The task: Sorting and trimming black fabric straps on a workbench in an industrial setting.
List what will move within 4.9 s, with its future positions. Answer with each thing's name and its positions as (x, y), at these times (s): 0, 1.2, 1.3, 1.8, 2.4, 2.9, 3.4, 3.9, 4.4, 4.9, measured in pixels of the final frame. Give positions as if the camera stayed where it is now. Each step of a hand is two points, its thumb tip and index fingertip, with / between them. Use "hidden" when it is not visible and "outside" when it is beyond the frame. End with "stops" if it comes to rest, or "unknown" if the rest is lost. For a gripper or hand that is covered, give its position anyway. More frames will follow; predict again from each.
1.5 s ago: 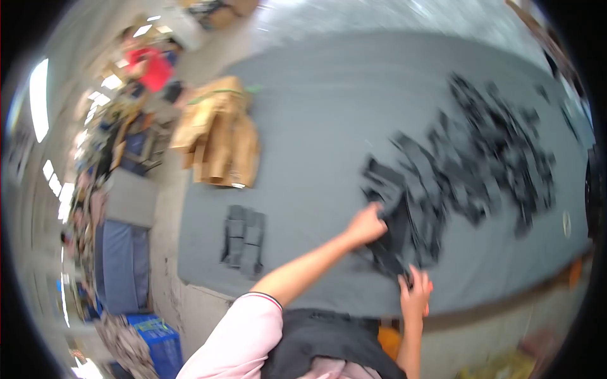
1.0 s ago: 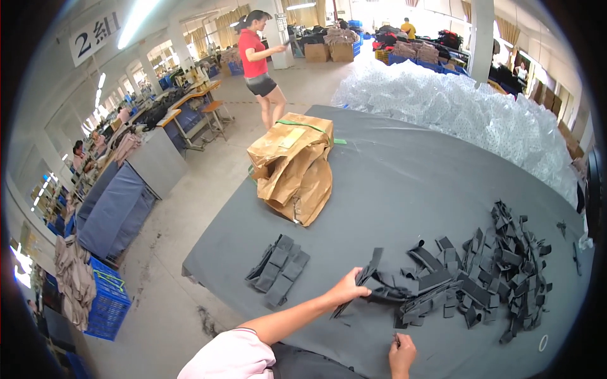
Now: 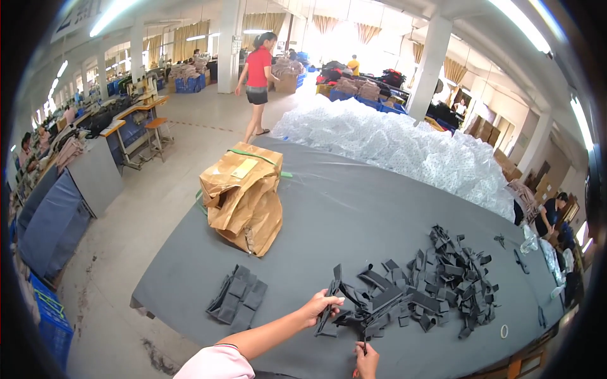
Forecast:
thread snips with orange cord: (365, 347) (353, 348) (367, 337) (373, 321) (373, 319) (417, 302) (408, 344) (390, 341) (384, 317) (378, 314)
bundle of black fabric straps: (330, 299) (322, 289) (319, 288) (334, 287) (338, 288) (395, 273) (366, 286) (363, 283) (347, 318) (348, 327)
black fabric strap: hidden (346, 306) (343, 306) (350, 317) (348, 324) (399, 310) (389, 304) (389, 304) (362, 327) (365, 324)
black fabric strap: hidden hidden hidden hidden (374, 301) (412, 283) (393, 290) (393, 290) (370, 312) (379, 309)
left hand: (342, 299)/(337, 294) (332, 290)/(323, 281) (329, 289)/(319, 281) (342, 278)/(345, 287) (347, 285)/(338, 287) (400, 272)/(390, 269) (349, 304)/(337, 294) (359, 296)/(355, 282) (346, 327)/(337, 316) (358, 325)/(347, 319)
right hand: (358, 347)/(358, 344) (350, 344)/(351, 339) (364, 332)/(363, 329) (367, 316)/(367, 312) (371, 314)/(370, 311) (417, 302)/(416, 297) (404, 343)/(402, 340) (385, 342)/(381, 340) (384, 318)/(382, 312) (379, 318)/(382, 308)

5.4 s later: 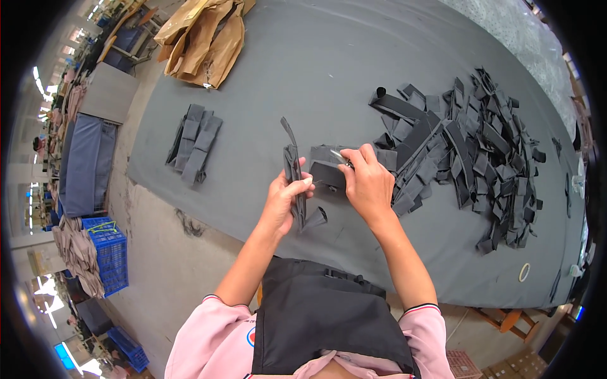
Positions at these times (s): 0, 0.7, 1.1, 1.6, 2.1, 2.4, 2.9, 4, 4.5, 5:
thread snips with orange cord: (342, 160) (318, 190) (329, 196) (324, 195) (331, 197) (360, 183) (355, 195) (285, 197) (293, 198) (319, 216)
bundle of black fabric straps: (295, 176) (288, 180) (284, 182) (284, 182) (266, 180) (291, 195) (254, 192) (238, 201) stops
black fabric strap: (332, 175) (345, 180) (345, 180) (345, 180) (345, 180) (337, 181) (331, 184) (335, 194) stops
left hand: (308, 179)/(303, 162) (294, 175)/(298, 170) (290, 178)/(294, 177) (288, 179)/(293, 177) (271, 178)/(276, 171) (299, 183)/(300, 178) (259, 178)/(261, 168) (242, 186)/(244, 174) stops
right hand: (343, 167)/(348, 157) (326, 195)/(323, 184) (337, 206)/(339, 193) (332, 205)/(329, 194) (340, 205)/(339, 195) (360, 187)/(370, 172) (349, 203)/(359, 186) (293, 204)/(292, 198) (301, 208)/(298, 201) (322, 225)/(326, 215)

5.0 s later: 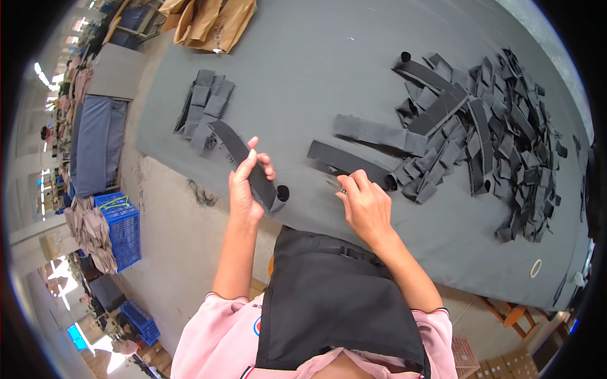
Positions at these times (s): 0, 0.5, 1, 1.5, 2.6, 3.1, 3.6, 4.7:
thread snips with orange cord: (337, 187) (300, 171) (393, 192) (374, 204) (393, 165) (422, 181) (413, 190) (341, 139)
bundle of black fabric straps: (249, 166) (236, 171) (327, 176) (350, 174) (299, 152) (352, 172) (317, 179) (297, 162)
black fabric strap: (380, 135) (380, 135) (380, 135) (380, 135) (360, 130) (376, 175) (330, 176) hidden
left hand: (251, 151)/(255, 140) (239, 154)/(244, 143) (337, 170)/(338, 164) (359, 178)/(371, 157) (308, 149)/(313, 132) (353, 178)/(372, 161) (326, 177)/(334, 179) (315, 164)/(302, 141)
right hand: (339, 197)/(344, 186) (313, 181)/(311, 173) (378, 191)/(389, 186) (363, 210)/(363, 203) (386, 162)/(398, 146) (408, 180)/(403, 177) (400, 188)/(394, 186) (349, 149)/(350, 137)

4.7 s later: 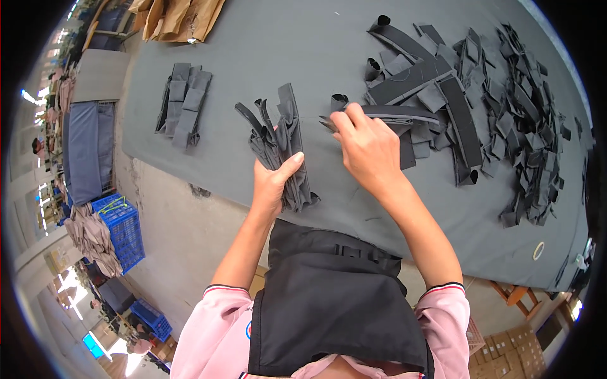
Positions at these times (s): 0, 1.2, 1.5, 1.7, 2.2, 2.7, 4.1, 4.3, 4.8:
thread snips with orange cord: (329, 124) (404, 181) (378, 148) (342, 131) (277, 124) (275, 131) (251, 129) (271, 132) (247, 133)
bundle of black fabric straps: (282, 152) (335, 158) (307, 162) (277, 156) (241, 165) (230, 165) (219, 163) (212, 166) (208, 169)
black fabric strap: (398, 115) (381, 150) (309, 98) (311, 104) (273, 113) (268, 112) (271, 114) (259, 126) (250, 115)
left hand: (302, 153)/(287, 128) (331, 166)/(344, 163) (307, 158)/(316, 147) (294, 165)/(279, 149) (261, 167)/(249, 157) (253, 170)/(244, 159) (240, 177)/(231, 163) (234, 178)/(225, 165) (233, 179)/(225, 166)
right hand: (340, 134)/(339, 121) (389, 176)/(397, 165) (376, 154)/(384, 139) (348, 139)/(354, 127) (284, 129)/(281, 119) (283, 138)/(281, 126) (263, 136)/(261, 126) (274, 140)/(278, 130) (257, 142)/(255, 129)

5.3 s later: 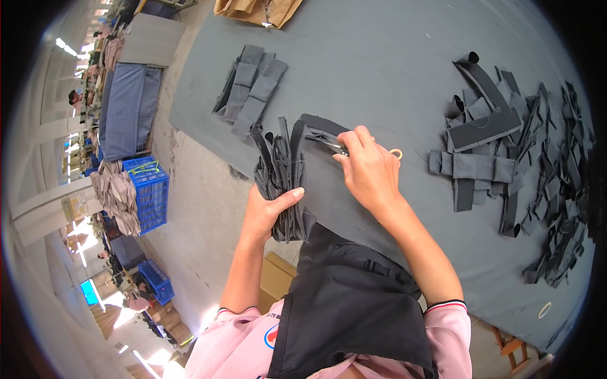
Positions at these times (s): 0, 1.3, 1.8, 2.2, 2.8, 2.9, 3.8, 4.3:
thread snips with orange cord: (334, 147) (308, 156) (373, 201) (367, 172) (498, 174) (501, 156) (422, 174) (420, 159)
bundle of black fabric straps: (281, 182) (273, 186) (332, 144) (343, 152) (297, 97) stops
black fabric strap: (332, 128) (327, 148) hidden hidden hidden hidden hidden hidden
bundle of black fabric straps: hidden hidden hidden hidden (485, 129) (499, 123) (360, 178) (360, 173)
left hand: (299, 192)/(294, 174) (291, 204)/(285, 179) (322, 157)/(320, 130) (348, 176)/(321, 143) (424, 108)/(430, 74) (486, 139)/(489, 100) (353, 170)/(378, 184) (353, 164)/(381, 181)
right hand: (340, 158)/(346, 144) (320, 162)/(321, 153) (360, 204)/(359, 197) (354, 170)/(352, 166) (489, 166)/(487, 158) (493, 151)/(489, 143) (417, 186)/(431, 171) (423, 167)/(427, 164)

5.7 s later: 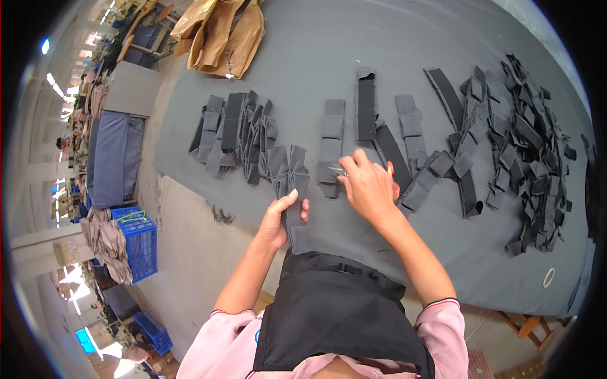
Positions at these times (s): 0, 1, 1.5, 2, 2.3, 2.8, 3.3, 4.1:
thread snips with orange cord: (339, 171) (338, 158) (339, 199) (349, 188) (321, 164) (318, 170) (379, 183) (356, 185)
bundle of black fabric straps: (291, 194) (278, 185) (312, 172) (293, 200) (291, 202) (284, 203) (350, 139) (304, 200)
black fabric strap: (331, 147) (331, 147) (323, 185) (303, 210) (303, 213) (295, 216) hidden hidden
black fabric strap: (366, 106) (366, 106) (366, 106) (366, 106) (366, 106) (366, 106) (366, 153) hidden
left hand: (293, 190)/(305, 187) (285, 183)/(294, 178) (305, 160)/(324, 169) (297, 199)/(302, 191) (298, 202)/(301, 193) (290, 205)/(292, 194) (332, 149)/(352, 121) (307, 190)/(317, 188)
right hand: (344, 178)/(348, 166) (334, 167)/(340, 153) (321, 198)/(325, 181) (345, 195)/(352, 179) (329, 173)/(331, 167) (323, 177)/(324, 168) (367, 186)/(361, 184) (359, 190)/(364, 180)

